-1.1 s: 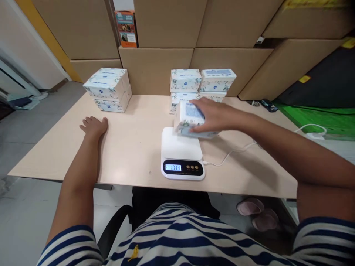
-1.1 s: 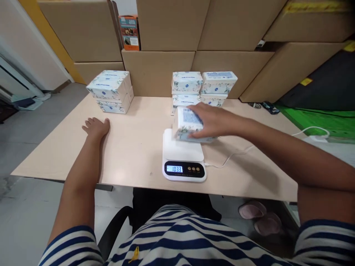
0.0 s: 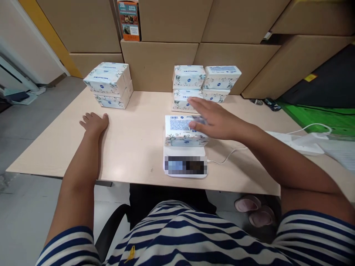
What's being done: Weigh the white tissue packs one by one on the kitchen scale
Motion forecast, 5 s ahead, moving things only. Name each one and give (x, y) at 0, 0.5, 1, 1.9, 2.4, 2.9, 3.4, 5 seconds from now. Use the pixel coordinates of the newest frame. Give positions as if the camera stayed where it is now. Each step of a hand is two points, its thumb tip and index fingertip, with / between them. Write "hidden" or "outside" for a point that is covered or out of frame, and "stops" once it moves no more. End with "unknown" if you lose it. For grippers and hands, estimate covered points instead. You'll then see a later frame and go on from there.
white floral tissue pack: (186, 131) (194, 129) stops
left hand: (105, 114)/(90, 114) (107, 118)/(97, 115) (109, 116)/(101, 113) (108, 115)/(96, 114) stops
right hand: (185, 124)/(182, 102) (232, 128)/(218, 106) (253, 130)/(246, 102) (244, 132)/(236, 107) (242, 133)/(236, 108) (238, 130)/(235, 107) (233, 131)/(229, 109) unknown

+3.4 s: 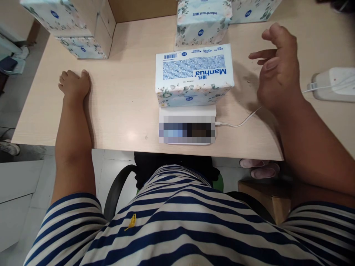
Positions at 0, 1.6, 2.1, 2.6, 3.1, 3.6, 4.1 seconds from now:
white floral tissue pack: (194, 75) (194, 75) (194, 75) (194, 75) (174, 82) (86, 80) (71, 71)
left hand: (84, 73)/(73, 73) (84, 74)/(71, 74) (83, 74)/(72, 74) (84, 75)/(73, 74) (84, 73)/(70, 76) (47, 79)/(57, 75) (54, 78)/(63, 76)

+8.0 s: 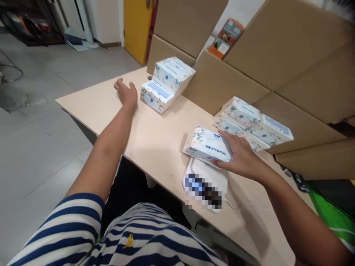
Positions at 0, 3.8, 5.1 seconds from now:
white floral tissue pack: (210, 146) (161, 76) (161, 76)
right hand: (210, 159)/(215, 132) (302, 170)/(272, 155) (296, 179)/(270, 167)

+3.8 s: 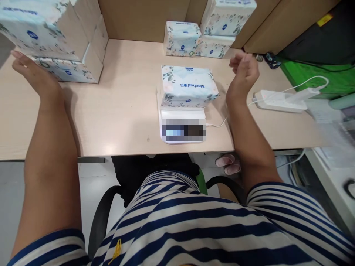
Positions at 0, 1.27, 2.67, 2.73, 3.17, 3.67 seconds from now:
white floral tissue pack: (188, 86) (188, 86) (188, 86) (188, 86) (189, 87) (123, 41)
right hand: (258, 48)/(228, 54) (254, 63)/(230, 69) (251, 65)/(230, 70) (250, 66)/(229, 70) (193, 100)/(189, 61) (125, 55)/(115, 21)

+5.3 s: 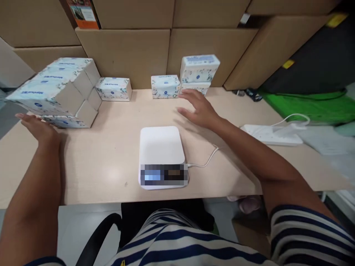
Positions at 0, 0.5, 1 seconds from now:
white floral tissue pack: (165, 86) (163, 90) (159, 89)
right hand: (175, 109)/(173, 97) (151, 91)/(155, 83) (162, 110)/(156, 76)

